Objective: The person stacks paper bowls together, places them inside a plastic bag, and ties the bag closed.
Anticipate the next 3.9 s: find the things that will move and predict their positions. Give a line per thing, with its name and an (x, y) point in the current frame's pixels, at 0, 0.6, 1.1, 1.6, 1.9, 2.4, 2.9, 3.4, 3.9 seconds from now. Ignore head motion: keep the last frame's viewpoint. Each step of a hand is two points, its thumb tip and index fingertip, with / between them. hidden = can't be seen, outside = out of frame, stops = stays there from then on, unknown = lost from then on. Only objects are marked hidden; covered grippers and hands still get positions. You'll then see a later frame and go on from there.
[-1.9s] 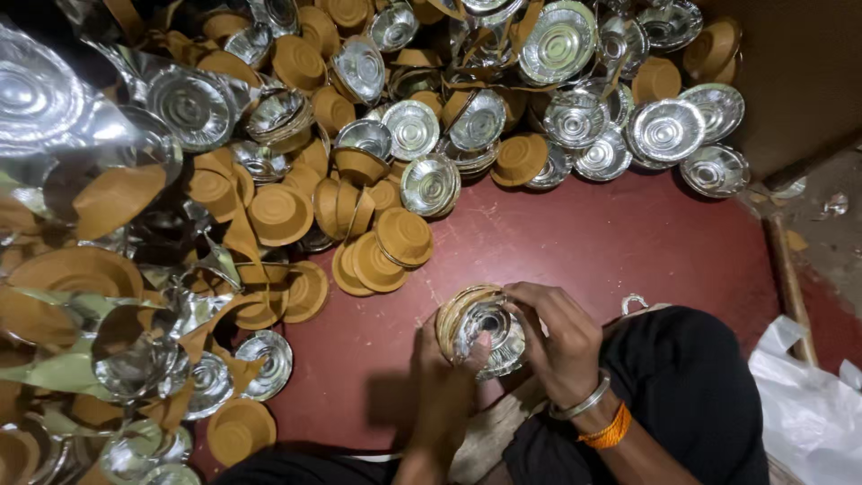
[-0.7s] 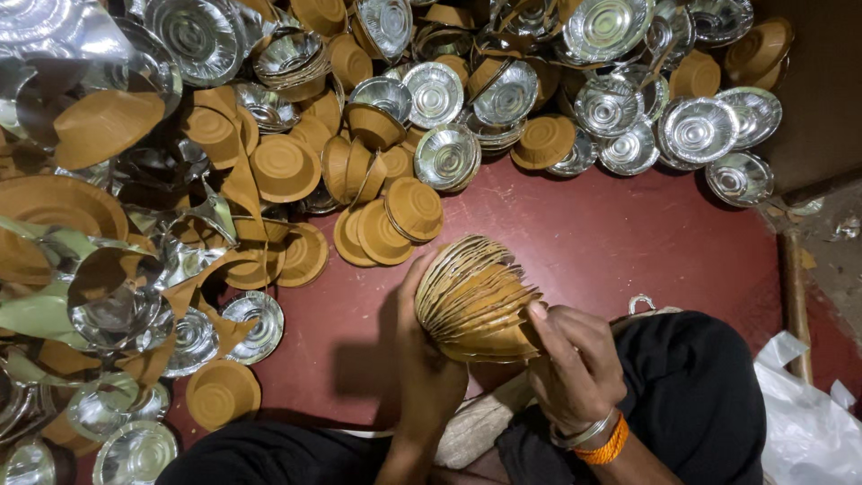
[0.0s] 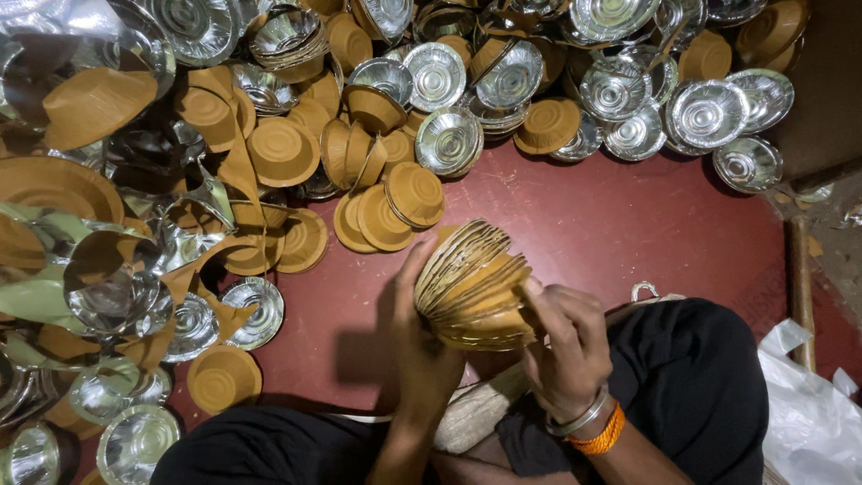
stack of foil-lined paper bowls: (475, 290) (475, 293) (479, 301) (501, 346) (513, 336) stops
stack of foil-lined paper bowls: hidden hidden hidden (432, 300) (407, 300) (379, 291) stops
thin translucent plastic bag: hidden hidden hidden hidden outside (861, 405) (545, 333) (517, 307) (505, 322)
left hand: (474, 302)/(424, 241) (471, 303)/(432, 246) (469, 303)/(438, 250) (424, 296)/(401, 264) (415, 308)/(388, 282) (581, 367)/(580, 344) (512, 321)/(512, 312) (473, 287)/(477, 280) (489, 336)/(493, 318)
right hand: (526, 310)/(528, 288) (521, 312)/(516, 286) (516, 318)/(520, 294) (501, 323)/(511, 298) (706, 393)/(732, 367) (841, 424)/(844, 423) (540, 348)/(550, 270) (520, 312)/(525, 270) (506, 365)/(513, 332)

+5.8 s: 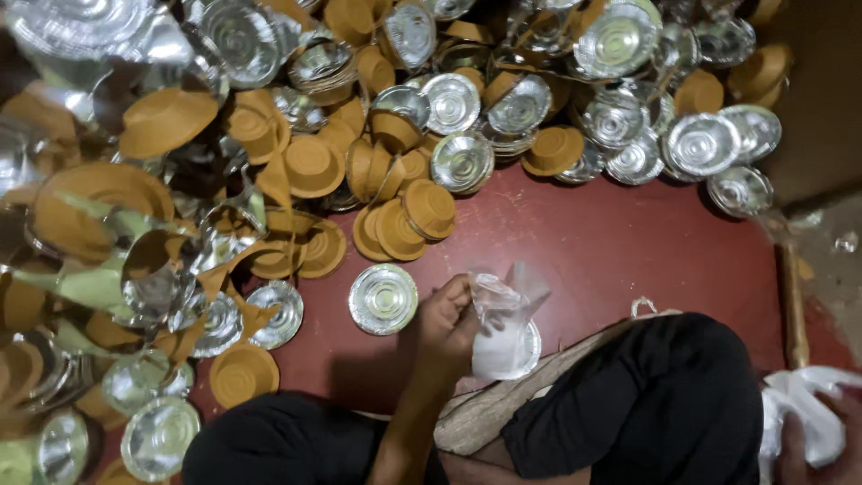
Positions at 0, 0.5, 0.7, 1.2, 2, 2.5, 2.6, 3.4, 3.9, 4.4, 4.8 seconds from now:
stack of foil-lined paper bowls: (509, 350) (509, 350) (509, 350) (509, 350) (509, 350) (509, 296) (508, 297) (521, 363) (497, 325) (529, 347) (519, 314)
thin translucent plastic bag: (504, 317) (512, 333) (524, 347) (492, 341) (521, 323) (528, 297) (523, 297) (533, 358) (507, 331) (539, 352) (530, 311)
left hand: (485, 306)/(494, 288) (483, 295)/(492, 291) (502, 298)/(505, 299) (467, 284)/(472, 295) (458, 287)/(470, 286) (481, 296)/(470, 300) (483, 289)/(476, 296) (519, 315)/(510, 321) (495, 313)/(492, 320) (524, 317)/(507, 323) (536, 325)/(517, 332)
right hand: (753, 387)/(777, 368) (505, 307)/(504, 298) (509, 334)/(511, 309) (513, 347)/(513, 354) (537, 322)/(529, 284) (550, 312)/(550, 289) (557, 306)/(556, 290) (521, 340)/(517, 319) (513, 358)/(512, 348) (517, 338)/(511, 333) (540, 301)/(537, 290)

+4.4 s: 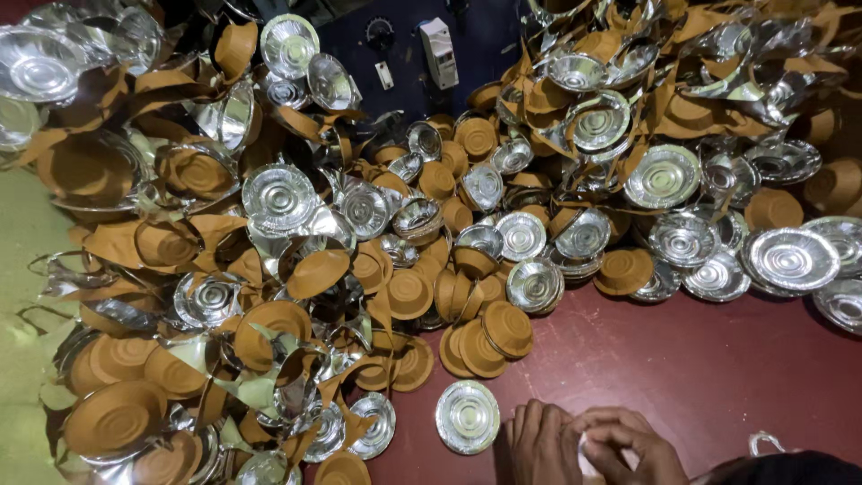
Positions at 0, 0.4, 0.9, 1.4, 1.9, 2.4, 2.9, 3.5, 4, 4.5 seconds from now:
stack of foil-lined paper bowls: (595, 455) (573, 415) hidden hidden hidden hidden hidden hidden hidden hidden
stack of foil-lined paper bowls: (467, 416) (467, 416) (507, 422) (548, 428) (581, 373) (580, 373) (580, 376) (543, 414) (593, 409) (592, 401)
small stack of brown paper bowls: (486, 339) (486, 339) (486, 339) (486, 339) (479, 331) (473, 351) (536, 415) (501, 385) (542, 385) hidden
thin translucent plastic bag: (595, 455) (575, 411) hidden hidden hidden hidden hidden hidden hidden hidden
left hand: (581, 420)/(566, 427) (585, 425)/(570, 433) (615, 409)/(607, 403) (551, 418)/(548, 397) (526, 368)/(532, 302) (506, 380)/(490, 323) (562, 444)/(541, 371) (511, 379)/(525, 364) (539, 380)/(540, 369) (602, 423)/(569, 370)
right hand: (588, 449)/(581, 443) (601, 408)/(599, 397) outside (630, 426)/(634, 381) (610, 364)/(617, 357) (611, 363)/(615, 355) (608, 367)/(612, 356) (559, 398)/(556, 375) (599, 390)/(599, 368) (623, 380)/(625, 362)

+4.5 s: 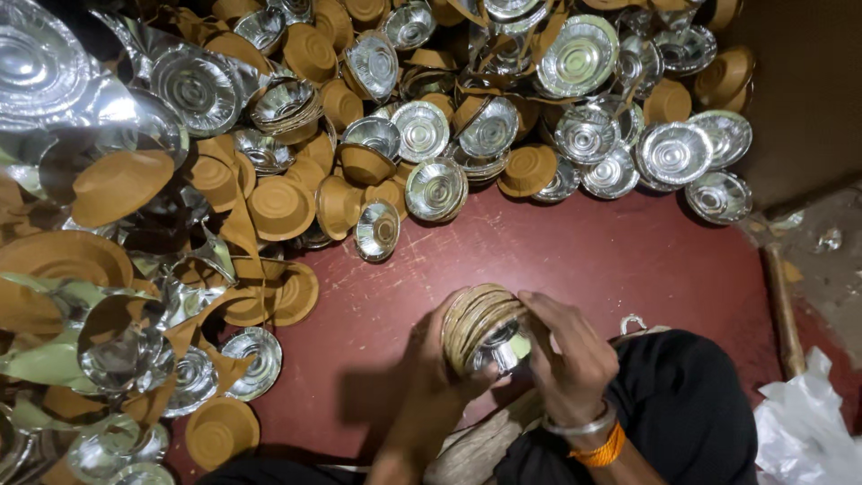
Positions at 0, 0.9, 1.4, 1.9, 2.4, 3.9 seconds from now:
stack of foil-lined paper bowls: (485, 333) (458, 329) (452, 332) (452, 333) (448, 338) (456, 341)
left hand: (495, 362)/(462, 300) (470, 348)/(414, 288) (461, 340)/(407, 288) (459, 345)/(405, 289) (458, 346)/(405, 291) (455, 352)/(413, 296)
right hand: (521, 312)/(525, 293) (518, 349)/(510, 345) (514, 348)/(507, 339) (511, 351)/(503, 342) (501, 356)/(497, 357) (494, 355)/(505, 342)

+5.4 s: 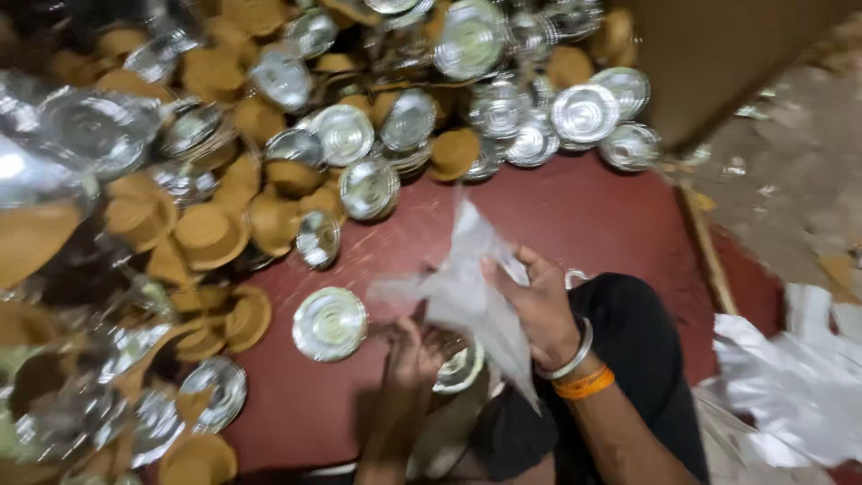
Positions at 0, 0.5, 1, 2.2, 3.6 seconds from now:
stack of foil-lined paper bowls: (458, 364) (458, 364) (458, 364) (458, 364) (407, 352)
thin translucent plastic bag: (474, 290) (459, 316) (402, 314) (417, 378) (409, 339)
left hand: (412, 330)/(428, 303) (413, 309)/(414, 328) (401, 304)/(409, 305) (376, 310)/(382, 319) (360, 308)/(370, 323)
right hand: (499, 259)/(496, 260) (513, 262)/(522, 277) (702, 334)/(708, 312) (419, 328)/(412, 318) (458, 303)/(447, 294)

